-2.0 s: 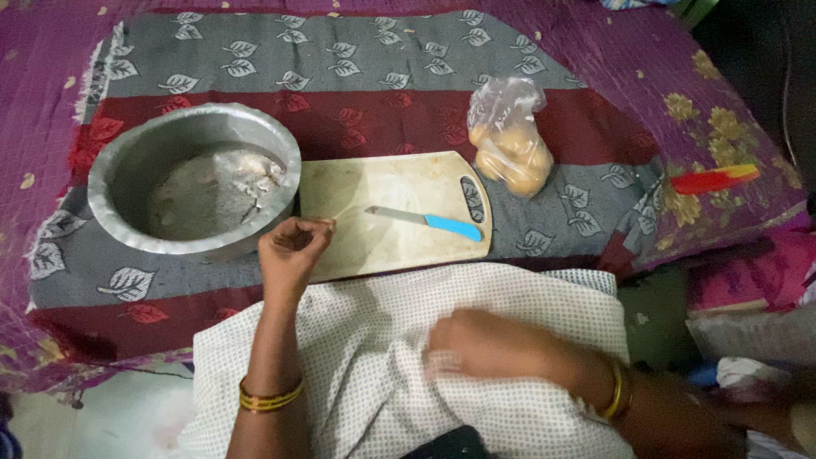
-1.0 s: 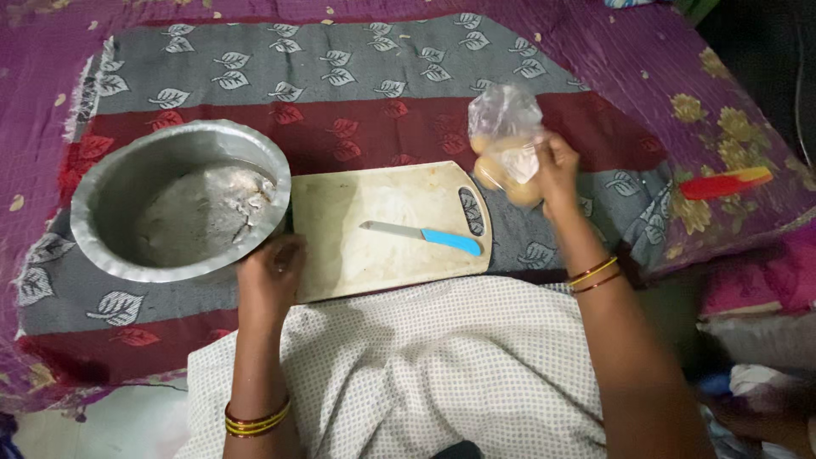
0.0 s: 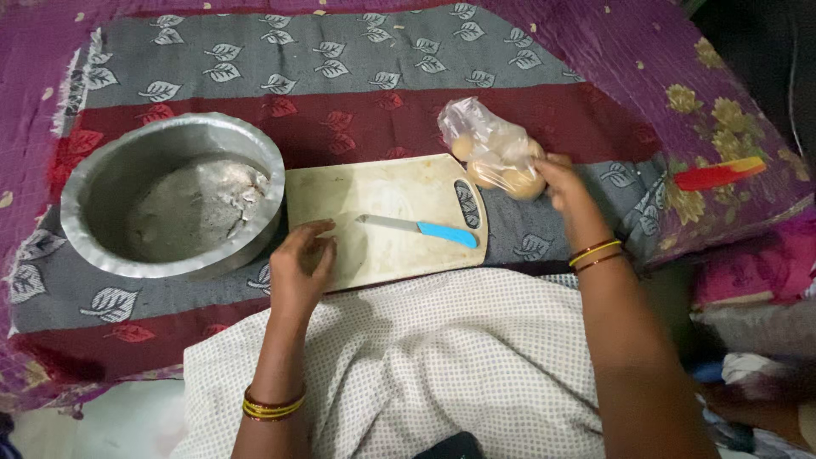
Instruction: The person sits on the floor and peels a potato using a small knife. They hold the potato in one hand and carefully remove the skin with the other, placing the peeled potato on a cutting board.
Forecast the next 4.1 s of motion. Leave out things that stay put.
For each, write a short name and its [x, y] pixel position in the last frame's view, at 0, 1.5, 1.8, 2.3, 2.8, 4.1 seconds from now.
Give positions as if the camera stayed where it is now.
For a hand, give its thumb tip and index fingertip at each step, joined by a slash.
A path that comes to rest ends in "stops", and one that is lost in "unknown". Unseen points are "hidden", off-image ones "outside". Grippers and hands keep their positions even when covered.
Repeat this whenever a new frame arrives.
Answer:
clear plastic bag: [493, 148] [389, 117] [419, 42] [599, 64] [636, 21] hidden
small knife with blue handle: [418, 227] [418, 227] [418, 227] [418, 227] [418, 227] [427, 210]
large round potato: hidden hidden [432, 199] [432, 199] [424, 196] [311, 235]
left hand: [330, 245]/[329, 225] [346, 245]/[318, 206] [393, 263]/[367, 210] [406, 260]/[393, 215] [358, 238]/[340, 208] [293, 226]/[311, 198]
right hand: [526, 156]/[523, 156] [420, 36]/[414, 32] outside [579, 119]/[607, 112] [420, 219]/[419, 174] [431, 218]/[422, 209]

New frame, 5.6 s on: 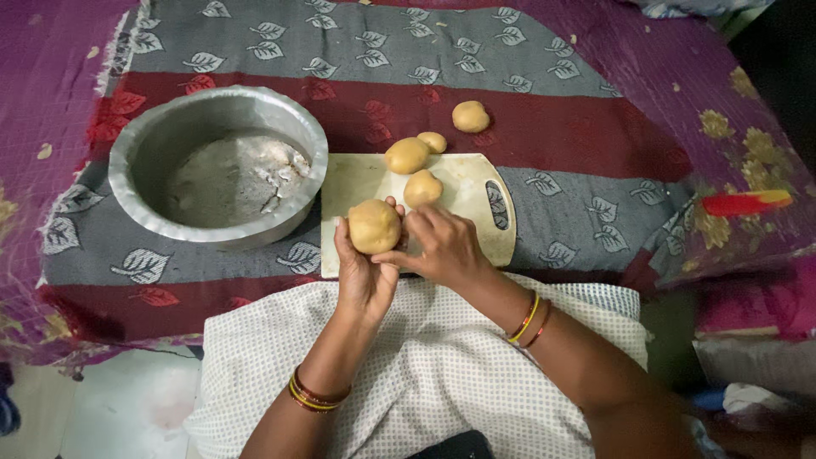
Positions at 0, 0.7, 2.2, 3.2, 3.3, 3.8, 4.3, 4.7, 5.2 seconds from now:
small knife with blue handle: hidden [400, 250] hidden [397, 231] [397, 238] [390, 264] [396, 253] [397, 239] [394, 275]
large round potato: [374, 226] [372, 226] [373, 229] [371, 236] [366, 236] [366, 239] [364, 241] [366, 241] [370, 240]
left hand: [336, 216]/[381, 201] [335, 220]/[382, 203] [339, 213]/[392, 205] [339, 219]/[378, 207] [334, 221]/[378, 207] [329, 225]/[367, 210] [326, 228]/[361, 210] stops
right hand: [377, 261]/[411, 230] [377, 256]/[414, 249] [384, 261]/[419, 236] [379, 268]/[414, 233] [376, 266]/[413, 239] [376, 270]/[413, 251] [374, 275]/[415, 252] [374, 281]/[413, 243] [384, 275]/[419, 264]

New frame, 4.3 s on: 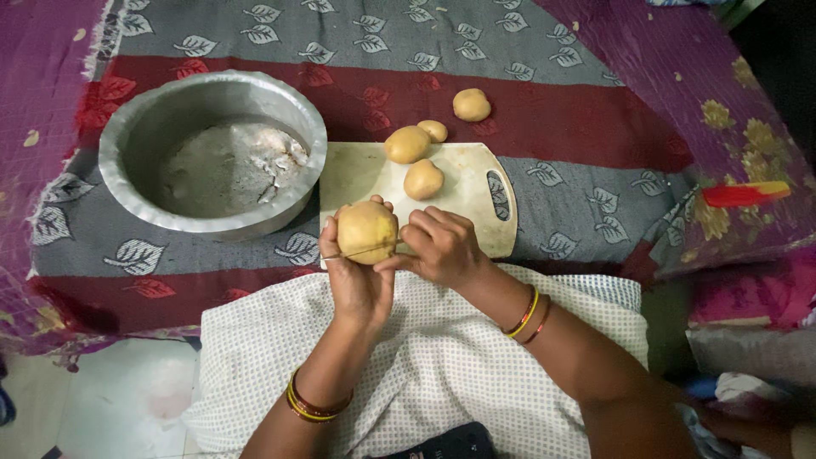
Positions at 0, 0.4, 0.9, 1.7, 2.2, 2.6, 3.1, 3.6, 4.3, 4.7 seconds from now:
small knife with blue handle: [396, 244] [398, 230] [395, 267] [387, 260] [392, 239] [395, 244] [398, 251] [393, 258] [427, 244] [423, 219]
large round potato: [366, 232] [369, 232] [371, 231] [369, 232] [368, 231] [370, 227] [376, 227] [371, 228] [358, 211] [389, 233]
left hand: [325, 219]/[360, 200] [329, 217]/[359, 204] [333, 213]/[356, 198] [336, 219]/[358, 206] [332, 224]/[353, 209] [334, 218]/[354, 204] [342, 214]/[363, 205] [333, 221]/[382, 203] [332, 218]/[323, 175] [358, 242]/[373, 196]
right hand: [374, 266]/[416, 242] [375, 273]/[414, 234] [385, 267]/[420, 255] [372, 267]/[412, 252] [370, 264]/[409, 248] [374, 265]/[415, 240] [377, 264]/[417, 250] [393, 258]/[410, 252] [399, 280]/[424, 248] [389, 273]/[425, 221]

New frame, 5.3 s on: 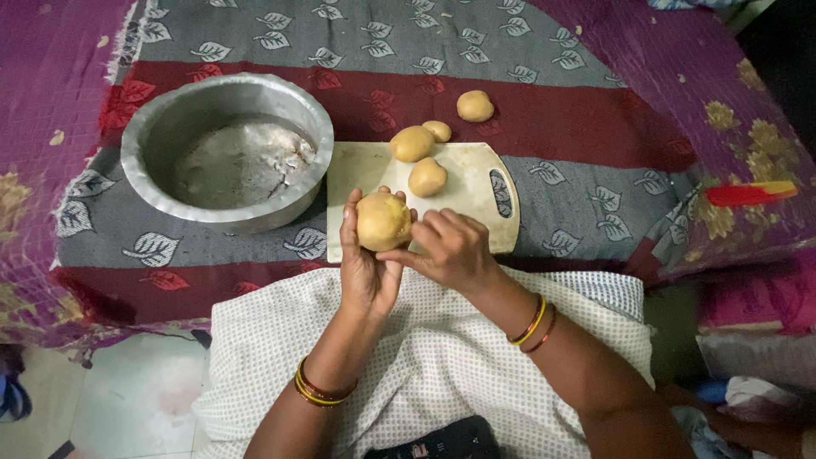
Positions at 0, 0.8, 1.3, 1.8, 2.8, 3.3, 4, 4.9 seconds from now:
small knife with blue handle: [416, 224] [404, 240] [409, 226] [410, 233] [403, 232] [403, 232] [399, 229] [393, 260]
large round potato: [383, 221] [380, 220] [380, 221] [382, 222] [377, 238] [379, 239] [375, 234] [375, 228]
left hand: [345, 211]/[360, 191] [345, 212]/[358, 195] [343, 214]/[353, 197] [341, 215]/[353, 197] [345, 216]/[370, 212] [347, 213]/[369, 209] [342, 215]/[363, 204] [342, 213]/[365, 200]
right hand: [380, 259]/[423, 231] [376, 255]/[416, 241] [381, 256]/[421, 233] [381, 256]/[424, 236] [376, 280]/[415, 236] [378, 278]/[412, 234] [375, 270]/[411, 236] [373, 263]/[408, 249]

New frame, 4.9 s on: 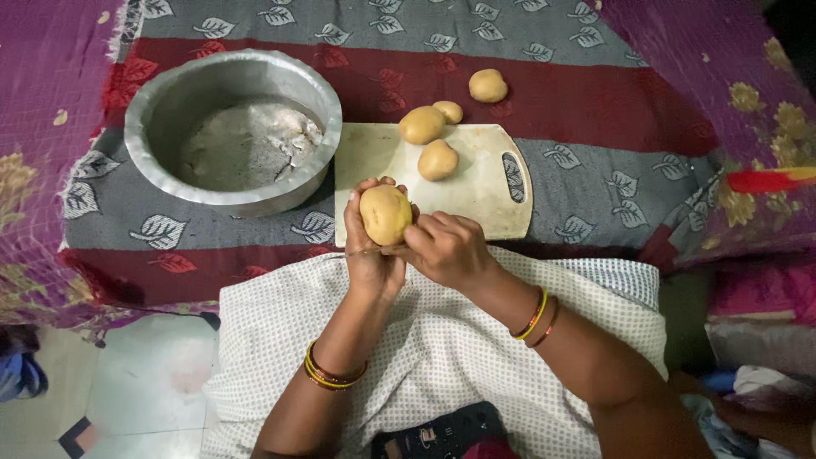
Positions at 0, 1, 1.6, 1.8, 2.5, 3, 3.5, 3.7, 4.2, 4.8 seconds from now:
small knife with blue handle: [403, 247] [401, 228] [408, 232] [402, 251] [399, 249] [408, 232] [408, 233] [400, 249] [422, 212] [447, 217]
large round potato: [385, 214] [377, 214] [383, 221] [382, 221] [383, 222] [382, 225] [381, 225] [379, 225] [335, 214] [349, 227]
left hand: [351, 199]/[374, 186] [346, 201]/[364, 187] [353, 200]/[376, 195] [351, 201]/[375, 196] [352, 204]/[384, 199] [353, 206]/[370, 205] [353, 207]/[370, 206] [347, 209]/[366, 206] [299, 197]/[314, 193] [311, 204]/[332, 202]
right hand: [383, 250]/[419, 236] [383, 246]/[417, 231] [385, 255]/[417, 222] [394, 249]/[419, 236] [397, 244]/[424, 240] [389, 255]/[423, 230] [388, 255]/[423, 229] [397, 241]/[423, 239] [432, 200]/[424, 233] [411, 257]/[440, 237]

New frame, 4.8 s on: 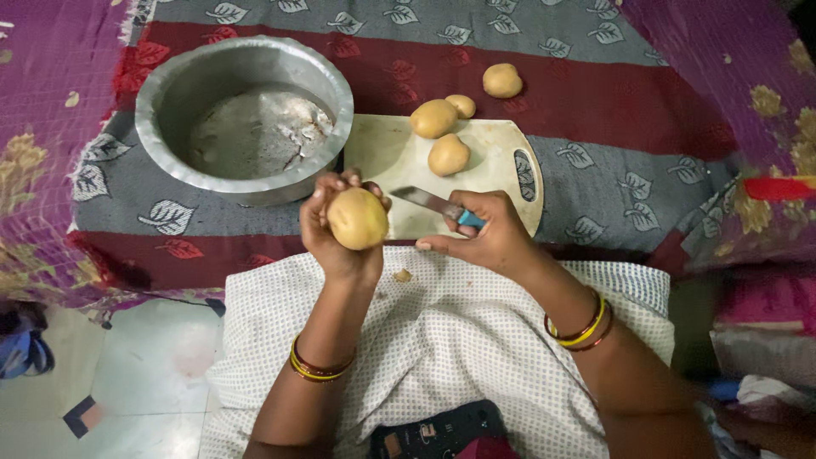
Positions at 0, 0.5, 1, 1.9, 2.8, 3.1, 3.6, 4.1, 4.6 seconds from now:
small knife with blue handle: [456, 212] [409, 215] [409, 218] [409, 224] [389, 263] [406, 226] [404, 231] [403, 234] [385, 256]
large round potato: [357, 218] [391, 238] [377, 233] [384, 236] [371, 232] [381, 236] [378, 232] [373, 231] [368, 225]
left hand: [319, 193]/[340, 191] [341, 199]/[383, 213] [331, 190]/[368, 209] [341, 193]/[377, 216] [323, 192]/[361, 208] [334, 190]/[372, 210] [331, 191]/[369, 209] [327, 196]/[358, 206] [325, 199]/[350, 199]
right hand: [419, 251]/[449, 231] [386, 284]/[424, 228] [380, 275]/[424, 244] [381, 281]/[415, 219] [372, 273]/[412, 253] [378, 277]/[419, 233] [378, 274]/[420, 236] [377, 268]/[415, 238] [382, 260]/[406, 247]

